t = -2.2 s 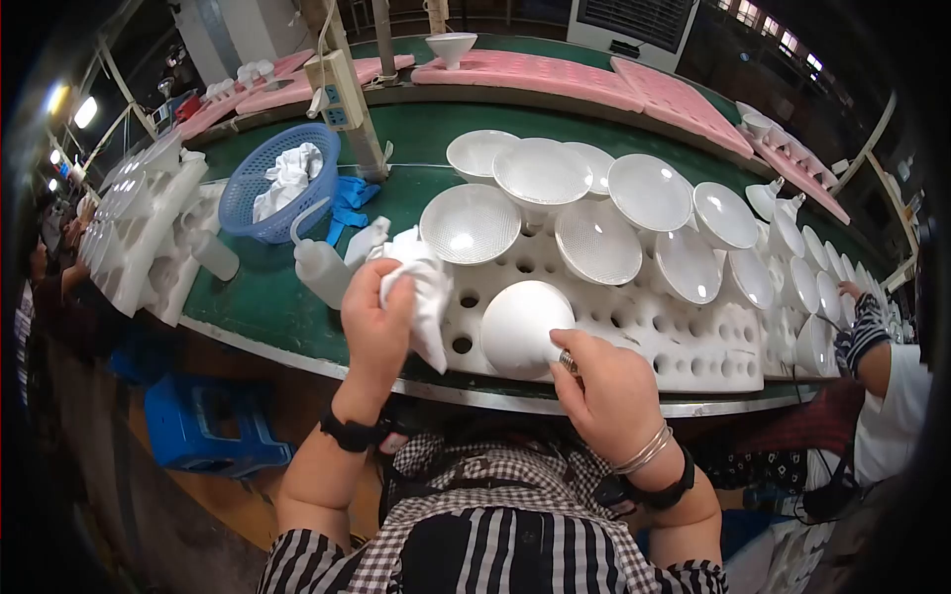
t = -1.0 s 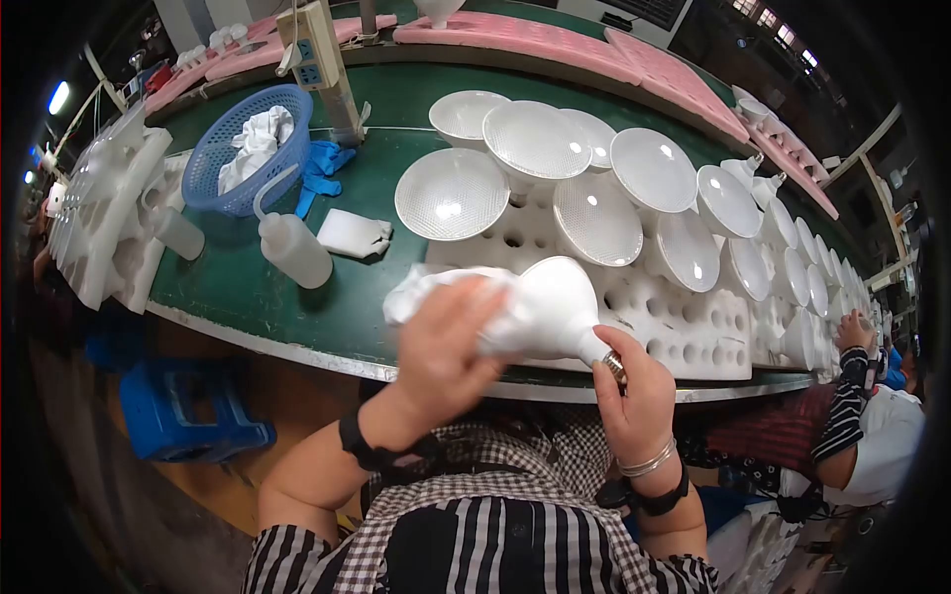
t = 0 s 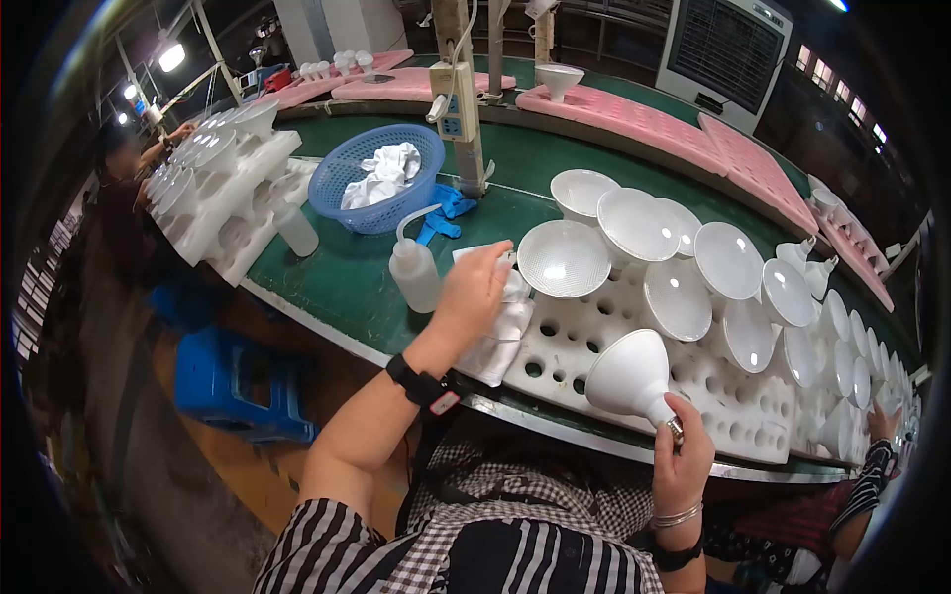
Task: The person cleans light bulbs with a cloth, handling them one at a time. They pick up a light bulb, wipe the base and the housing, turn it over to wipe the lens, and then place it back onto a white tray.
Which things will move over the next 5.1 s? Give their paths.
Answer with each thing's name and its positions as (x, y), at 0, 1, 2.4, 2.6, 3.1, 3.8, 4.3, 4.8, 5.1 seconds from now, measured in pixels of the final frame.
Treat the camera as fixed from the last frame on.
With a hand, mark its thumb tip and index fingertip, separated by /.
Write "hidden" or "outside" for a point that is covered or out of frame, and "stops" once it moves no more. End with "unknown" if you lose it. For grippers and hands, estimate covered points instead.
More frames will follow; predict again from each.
white reflector light bulb: (632, 377) (632, 375) (635, 365) (652, 370) (629, 363) (634, 370) (643, 359) (637, 366) (627, 372)
white sponge block: (473, 257) (473, 257) (501, 257) (507, 260) (527, 273) (609, 322) (630, 375) (628, 364) (636, 374)
plastic squeeze bottle with curved spout: (416, 275) (436, 287) (404, 245) stops
left hand: (507, 268)/(504, 248) (448, 311)/(425, 277) (461, 259)/(470, 247) (457, 256)/(464, 235) (484, 286)/(491, 252) (590, 358)/(616, 327) (613, 412)/(643, 389) (617, 402)/(649, 379) (604, 403)/(637, 383)
right hand: (663, 427)/(671, 399) (661, 424)/(669, 398) (647, 418)/(659, 389) (650, 415)/(666, 386) (646, 406)/(664, 382) (653, 419)/(671, 393) (654, 414)/(675, 391) (625, 445)/(646, 413) (623, 452)/(645, 418)

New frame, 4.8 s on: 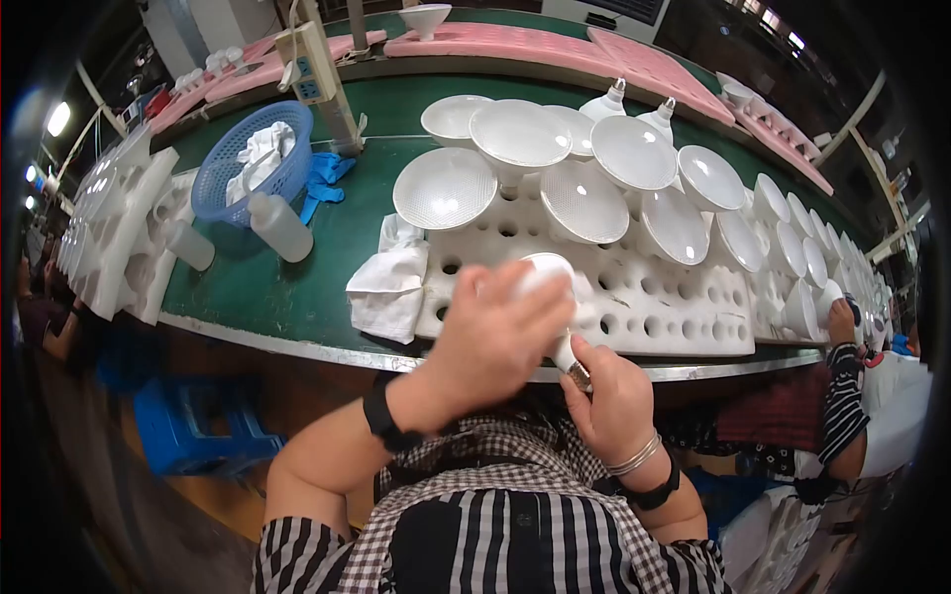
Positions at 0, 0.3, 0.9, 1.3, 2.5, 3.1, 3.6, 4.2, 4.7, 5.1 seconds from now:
white reflector light bulb: (553, 285) (544, 294) (556, 300) (552, 288) (559, 291) (566, 300) (553, 283) (567, 298) (549, 283) (557, 304)
white sponge block: (538, 285) (549, 294) (521, 306) (583, 303) (562, 290) (533, 256) (571, 309) (562, 267) (565, 296) (516, 262)
left hand: (540, 331)/(569, 297) (526, 335)/(557, 304) (506, 342)/(532, 315) (552, 332)/(583, 300) (531, 339)/(567, 308) (510, 302)/(523, 253) (541, 348)/(579, 320) (541, 315)/(573, 285) (540, 337)/(570, 305) (517, 312)/(542, 278)
right hand: (565, 376)/(577, 335) (565, 383)/(577, 341) (579, 371)/(593, 331) (581, 383)/(588, 346) (591, 373)/(594, 326) (594, 364)/(613, 316) (580, 366)/(606, 341) (583, 364)/(599, 342) (576, 371)/(598, 351) (558, 376)/(610, 308)

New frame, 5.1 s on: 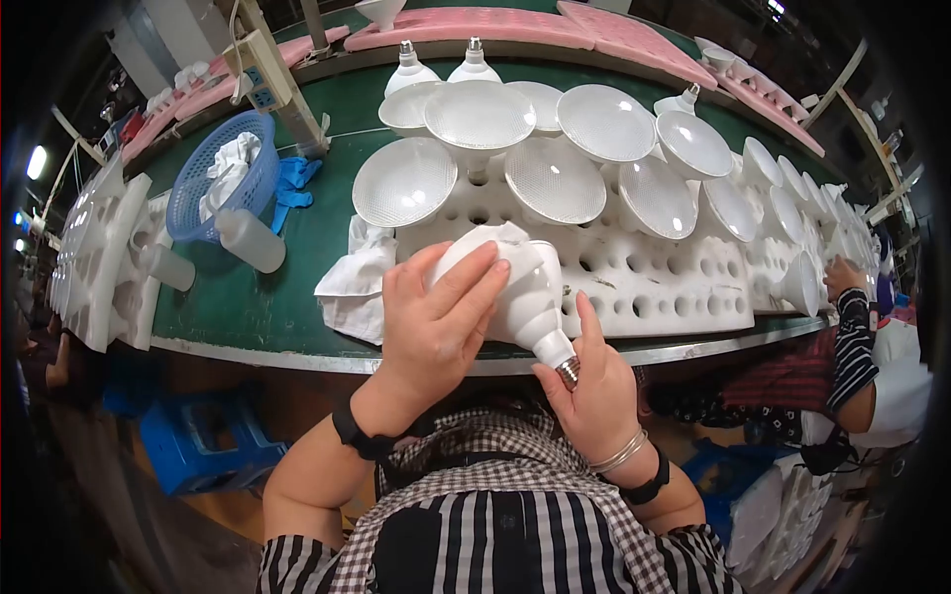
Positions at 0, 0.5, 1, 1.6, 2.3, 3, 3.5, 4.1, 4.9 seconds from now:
white reflector light bulb: (526, 294) (540, 312) (524, 291) (514, 303) (508, 327) (573, 316) (585, 326) (588, 312) (609, 299)
white cloth: (355, 285) (355, 285) (355, 285) (352, 281) (464, 260) (506, 299) (595, 280) (595, 281) (561, 273)
white sponge block: (481, 251) (541, 248) (326, 253) (319, 223) stops
left hand: (482, 306)/(503, 268) (523, 302)/(551, 269) (338, 297)/(335, 273) (338, 274)/(332, 251) (471, 229)/(503, 223) (505, 247)/(526, 249) (605, 290)/(614, 252) (596, 316)/(626, 274) (572, 289)/(560, 236)
right hand: (534, 371)/(584, 294) (538, 364)/(565, 305) (558, 347)/(573, 296) (565, 348)/(566, 309) (568, 388)/(560, 330) (568, 383)/(575, 335) (569, 381)/(569, 375) (590, 360)/(595, 370) (625, 350)/(614, 334)

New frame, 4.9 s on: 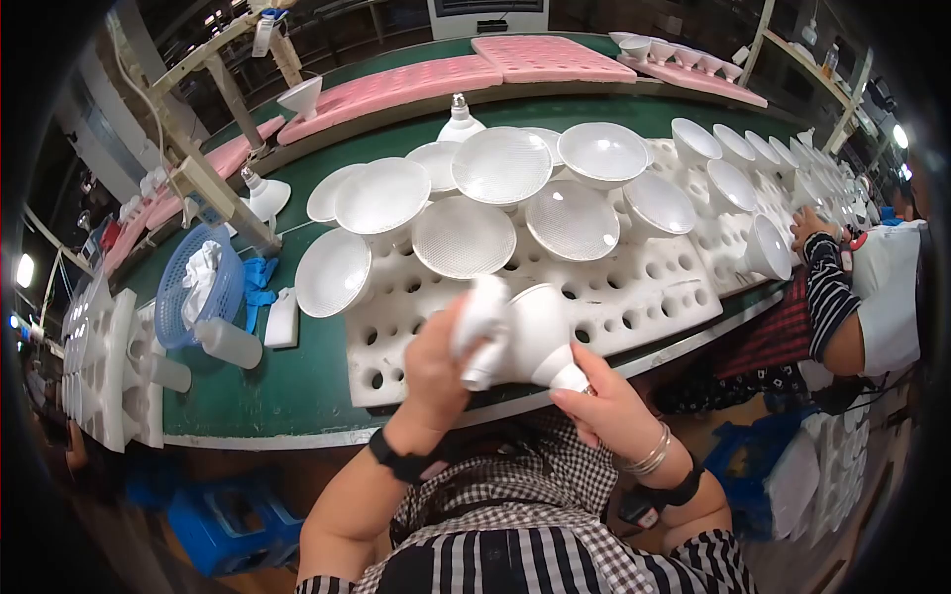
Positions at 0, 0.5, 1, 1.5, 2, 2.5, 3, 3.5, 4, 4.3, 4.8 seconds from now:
white reflector light bulb: (535, 339) (515, 361) (501, 371) (472, 348) (469, 349) (491, 355) (456, 333) (478, 389) (535, 382) (512, 413) (538, 400)
white cloth: (481, 327) (503, 327) (496, 347) (411, 320) (419, 302) (473, 339) (513, 378) (395, 351) (485, 392) (459, 334) (492, 371)
left hand: (493, 339)/(468, 295) (516, 362)/(521, 311) (509, 375)/(504, 328) (410, 330)/(392, 296) (415, 300)/(408, 279) (462, 357)/(459, 318) (505, 419)/(529, 376) (413, 379)/(395, 319) (506, 427)/(480, 366) (460, 332)/(459, 332) (483, 383)/(464, 337)
right hand: (557, 385)/(553, 369) (527, 398)/(552, 322) (533, 388)/(518, 362) (518, 394)/(520, 348) (512, 407)/(517, 347) (529, 388)/(520, 360) (516, 416)/(497, 404) (559, 412)/(524, 325) (557, 389)/(517, 335) (545, 402)/(516, 353) (555, 398)/(542, 332)

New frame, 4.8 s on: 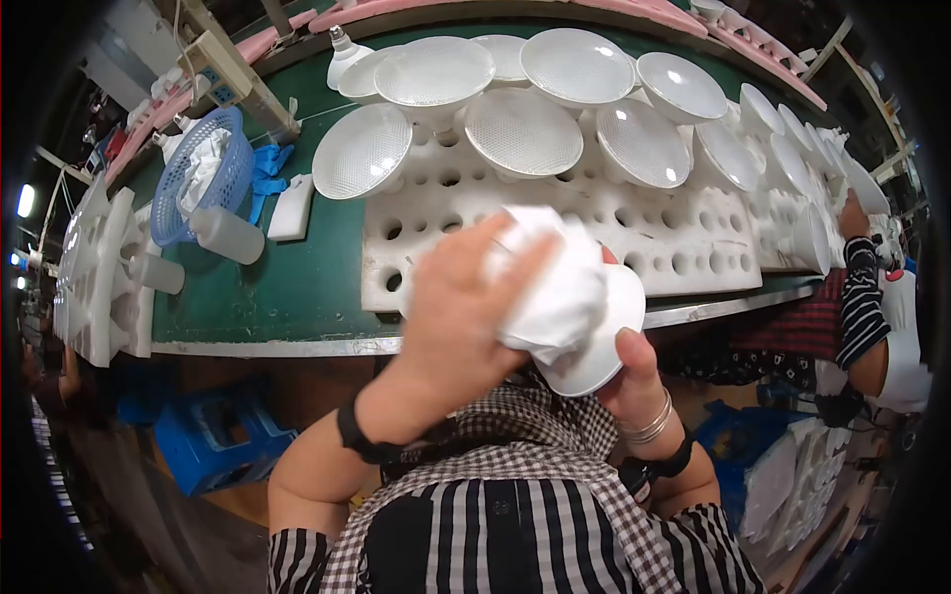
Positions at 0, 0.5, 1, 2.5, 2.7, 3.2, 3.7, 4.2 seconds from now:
white reflector light bulb: (597, 330) (610, 313) (604, 300) (574, 291) (588, 290) (589, 300) (577, 313) (600, 305)
white cloth: (550, 285) (478, 195) (485, 230) (626, 316) (648, 296) (412, 191) (500, 206) (457, 213)
left hand: (538, 298)/(531, 236) (461, 216)/(452, 160) (495, 269)/(497, 230) (610, 376)/(630, 341) (628, 329)/(642, 284) (384, 211)/(409, 195) (476, 182)/(484, 189) (508, 279)/(495, 203)
right hand: (622, 330)/(597, 254) (674, 309)/(624, 264) (674, 285)/(605, 257) (627, 306)/(592, 257) (666, 315)/(623, 256) (651, 282)/(597, 252) (631, 303)/(588, 256) (679, 277)/(595, 254)

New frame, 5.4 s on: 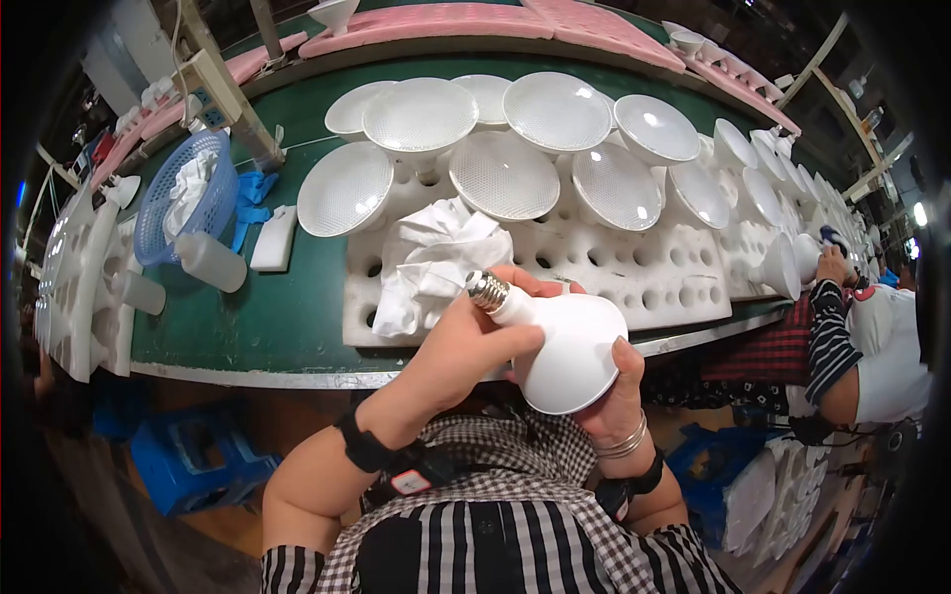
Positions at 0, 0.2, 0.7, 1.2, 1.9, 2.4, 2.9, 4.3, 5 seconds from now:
white reflector light bulb: (562, 346) (563, 346) (597, 335) (576, 368) (566, 360) (565, 347) (560, 322) (570, 351) (592, 347)
white cloth: (435, 260) (435, 260) (459, 249) (589, 297) (502, 293) (517, 244) (626, 372) (561, 252) (490, 228)
left hand: (547, 326)/(545, 296) (540, 311)/(534, 287) (461, 290)/(456, 260) (574, 340)/(560, 300) (474, 333)/(478, 264) (506, 258)/(493, 250) (582, 398)/(604, 350) (551, 259)/(521, 271) (476, 268)/(471, 241)
right hand: (619, 334)/(570, 290) (606, 361)/(581, 284) (651, 342)/(616, 284) (575, 391)/(588, 287) (625, 321)/(554, 293) (521, 444)/(640, 282) (679, 385)/(608, 346) (645, 323)/(558, 292) (672, 323)/(570, 285)

